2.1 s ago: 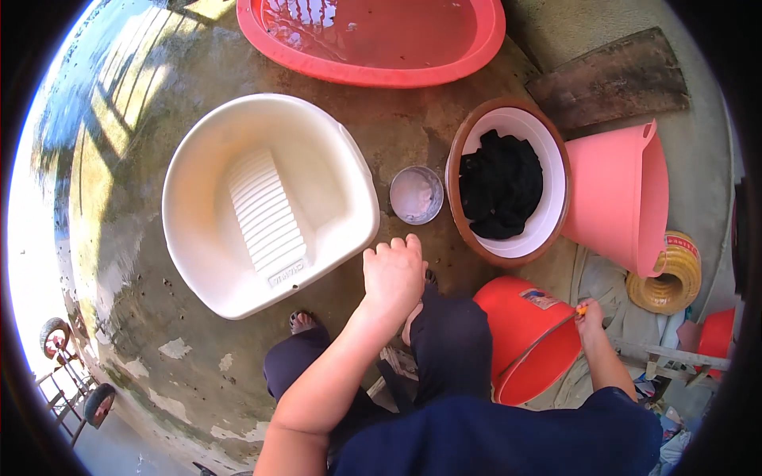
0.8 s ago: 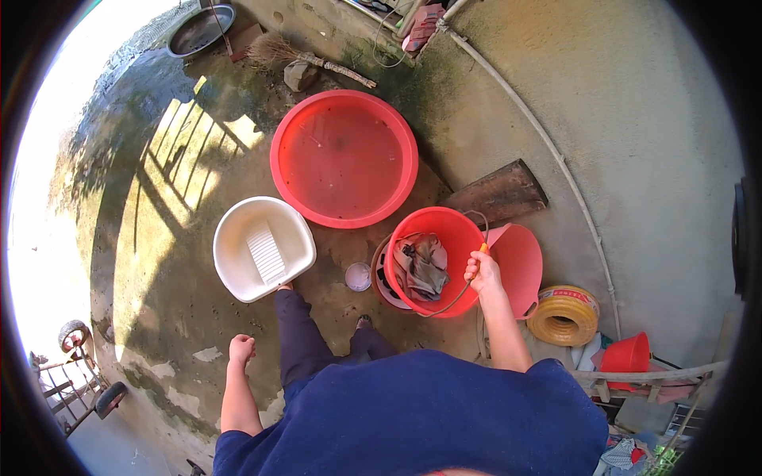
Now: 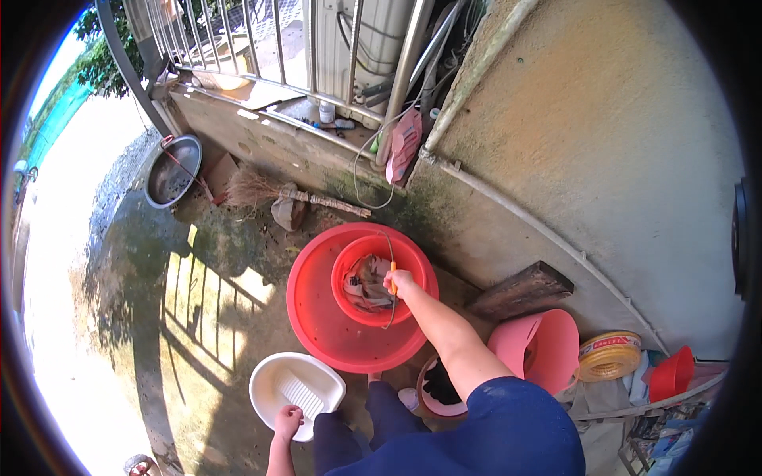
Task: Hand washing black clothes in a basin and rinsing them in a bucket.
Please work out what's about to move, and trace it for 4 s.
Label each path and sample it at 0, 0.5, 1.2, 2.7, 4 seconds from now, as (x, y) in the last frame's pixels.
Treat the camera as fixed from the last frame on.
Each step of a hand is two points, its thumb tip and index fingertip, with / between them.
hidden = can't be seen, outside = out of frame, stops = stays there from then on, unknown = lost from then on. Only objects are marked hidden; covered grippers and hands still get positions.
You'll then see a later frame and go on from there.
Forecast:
red plastic bucket: (377, 281) (352, 276) (352, 276) (369, 261) (361, 275)
small metal bowl of detergent: (408, 399) (408, 399) (408, 399) (399, 405) (357, 127)
left hand: (300, 410)/(299, 410) (340, 350)/(337, 345) (285, 372)/(284, 369) (322, 248)/(323, 251) (370, 311)/(364, 314)
right hand: (385, 274)/(386, 272) (567, 92)/(574, 84) unknown

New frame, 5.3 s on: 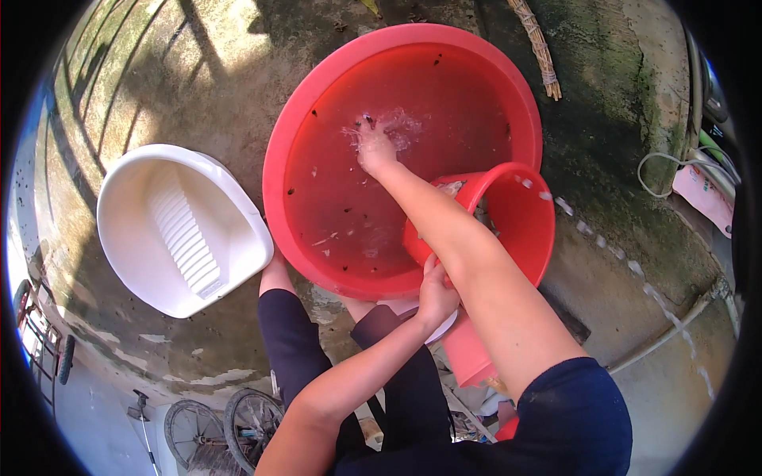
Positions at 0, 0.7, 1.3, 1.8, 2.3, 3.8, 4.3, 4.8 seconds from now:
red plastic bucket: (491, 226) (503, 220) (484, 204) (480, 218) (486, 227) (457, 130) (462, 127) (467, 118)
white washboard basin: (183, 230) (183, 230) (183, 230) (181, 231) (160, 161) (513, 424) (515, 387) (516, 367)
left hand: (466, 274)/(459, 269) (476, 254)/(466, 236) (476, 262)/(472, 235) (460, 279)/(453, 264) (457, 268)/(457, 250) (394, 113)/(392, 109) (407, 129)/(403, 133) (415, 125)/(411, 134)
right hand: (364, 144)/(365, 126) (393, 124)/(393, 122) (374, 137)/(366, 129) (230, 190)/(230, 164) (263, 161)/(264, 152) (471, 451)/(467, 447) (475, 396)/(472, 394) (452, 385)/(445, 381)

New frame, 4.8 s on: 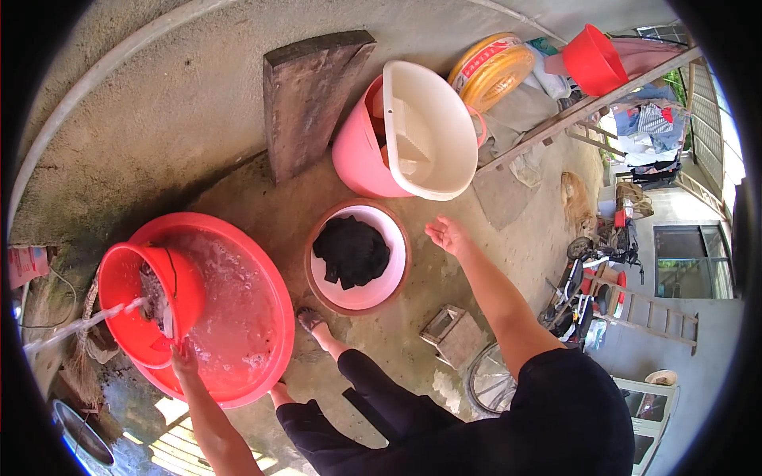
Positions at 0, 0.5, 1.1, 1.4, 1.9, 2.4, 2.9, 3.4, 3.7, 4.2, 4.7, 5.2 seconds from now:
red plastic bucket: (151, 302) (149, 292) (155, 312) (174, 301) (180, 300) (186, 299) (169, 311) (156, 312) (160, 318) (158, 327) (166, 347) (167, 334)
grey and white camouflage garment: (155, 300) (155, 300) (155, 300) (175, 326) (182, 311) (196, 313) (198, 291) (148, 342) (156, 361) (176, 308) (205, 304) (204, 302)
left hand: (168, 343)/(175, 339) (182, 332)/(184, 330) (198, 347)/(196, 348) (212, 341)/(210, 343) (221, 338)/(219, 339) (225, 343)/(222, 342) (203, 335)/(203, 335) (192, 342)/(192, 341) (195, 347)/(195, 346) (198, 359)/(196, 356) (201, 372)/(201, 371) (206, 360)/(203, 359)
right hand: (441, 213)/(437, 218) (379, 316)/(380, 316) (191, 326)/(185, 318) (191, 307)/(171, 294) (189, 303)/(188, 301) (192, 298)/(174, 285) (194, 279)/(183, 272) (154, 322)/(142, 320) (159, 338)/(153, 344) (167, 287)/(165, 276) (189, 292)/(183, 282) (183, 300)/(178, 289)

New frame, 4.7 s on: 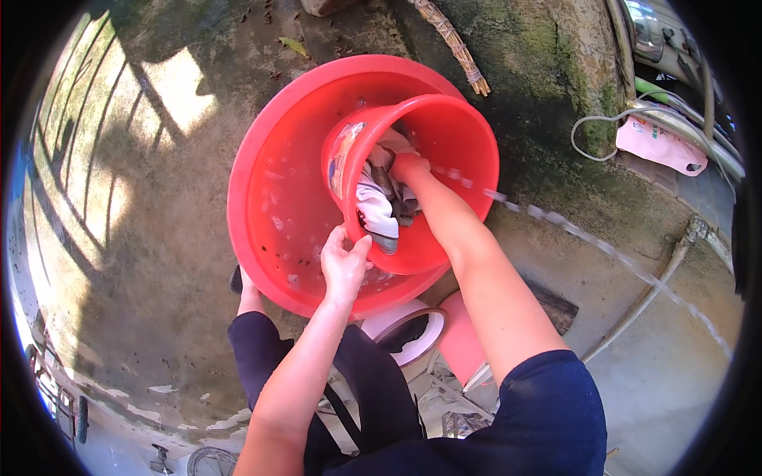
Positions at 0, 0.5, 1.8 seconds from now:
red plastic bucket: (411, 181) (424, 184) (444, 184)
grey and white camouflage garment: (386, 193) (402, 204) (431, 169)
left hand: (366, 237)/(363, 232) (383, 246)/(375, 234) (393, 233)/(390, 226)
right hand: (397, 167)/(403, 154) (393, 160)/(401, 150) (395, 191)/(406, 140)

